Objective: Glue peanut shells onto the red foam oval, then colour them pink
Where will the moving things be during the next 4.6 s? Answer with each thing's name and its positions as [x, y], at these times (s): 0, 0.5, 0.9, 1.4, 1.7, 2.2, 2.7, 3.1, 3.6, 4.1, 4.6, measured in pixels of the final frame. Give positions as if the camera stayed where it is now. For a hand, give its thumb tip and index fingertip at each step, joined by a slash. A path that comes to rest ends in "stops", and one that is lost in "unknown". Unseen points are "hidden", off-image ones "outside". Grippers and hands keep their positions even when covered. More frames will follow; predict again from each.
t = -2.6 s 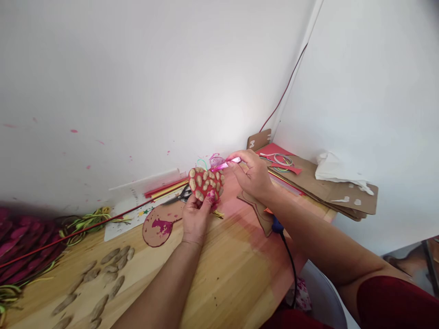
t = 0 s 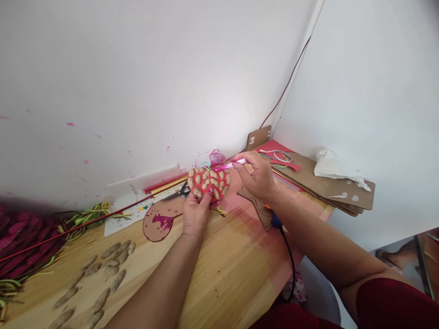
red foam piece with peanut shells: [209, 185] [208, 184] [208, 184] [208, 185] [209, 185] [208, 184] [208, 185] [207, 184] [200, 182] stops
pink and white paint brush: [230, 164] [229, 165] [231, 164] [231, 164] [229, 166] [233, 161] [231, 162] [233, 159] [223, 147] [220, 152] [229, 150]
left hand: [214, 188]/[210, 184] [214, 187]/[209, 184] [213, 187]/[209, 184] [213, 186]/[209, 184] [214, 187]/[208, 184] [214, 187]/[207, 185] [212, 187]/[207, 184] [212, 187]/[207, 184] [206, 186]/[201, 183] stops
right hand: [235, 163]/[233, 163] [235, 162]/[234, 162] [237, 161]/[235, 161] [235, 163]/[233, 162] [234, 164]/[231, 163] [238, 159]/[236, 159] [238, 158]/[235, 158] [238, 156]/[236, 156] [221, 146]/[224, 146] [219, 150]/[221, 145] [234, 142]/[229, 146]

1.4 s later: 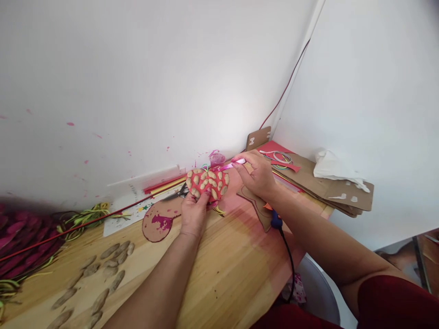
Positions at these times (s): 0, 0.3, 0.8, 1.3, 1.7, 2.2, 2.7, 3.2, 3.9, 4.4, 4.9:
red foam piece with peanut shells: [208, 186] [208, 185] [208, 184] [207, 185] [207, 185] [200, 182] stops
pink and white paint brush: [230, 164] [228, 166] [233, 161] [230, 163] [233, 159] [223, 147] [219, 153] [229, 151] [224, 159] stops
right hand: [234, 163]/[232, 163] [233, 164]/[231, 164] [237, 160]/[235, 160] [237, 158]/[235, 159] [238, 156]/[235, 156] [220, 146]/[223, 147] [218, 151]/[221, 146] [234, 143]/[229, 146] [229, 155]/[225, 156] stops

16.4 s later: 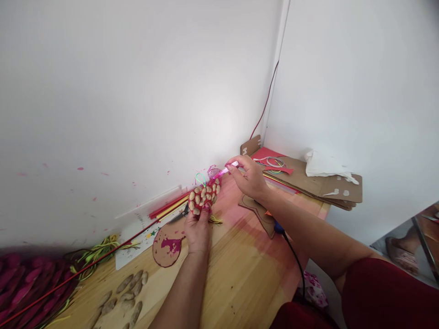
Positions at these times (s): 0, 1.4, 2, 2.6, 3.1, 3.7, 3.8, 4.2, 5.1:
pink and white paint brush: [226, 169] [229, 169] [227, 172] [221, 171] [221, 174] [215, 177] [219, 169] [216, 168] [222, 162]
right hand: [229, 165]/[227, 168] [233, 164]/[230, 167] [231, 168]/[228, 170] [224, 169]/[222, 170] [223, 173]/[220, 174] [218, 173]/[216, 173] [218, 167]/[216, 167] [213, 167]/[215, 162] [222, 156]/[221, 160]

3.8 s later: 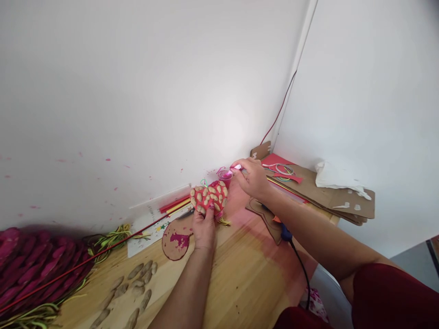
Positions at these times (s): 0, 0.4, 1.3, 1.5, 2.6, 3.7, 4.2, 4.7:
pink and white paint brush: [232, 171] [226, 169] [235, 165] [237, 168] [231, 178] [235, 185] stops
right hand: [232, 169]/[229, 169] [224, 169]/[226, 165] [235, 159]/[234, 163] [238, 161]/[236, 165] [231, 177]/[230, 177] [233, 185]/[231, 185] stops

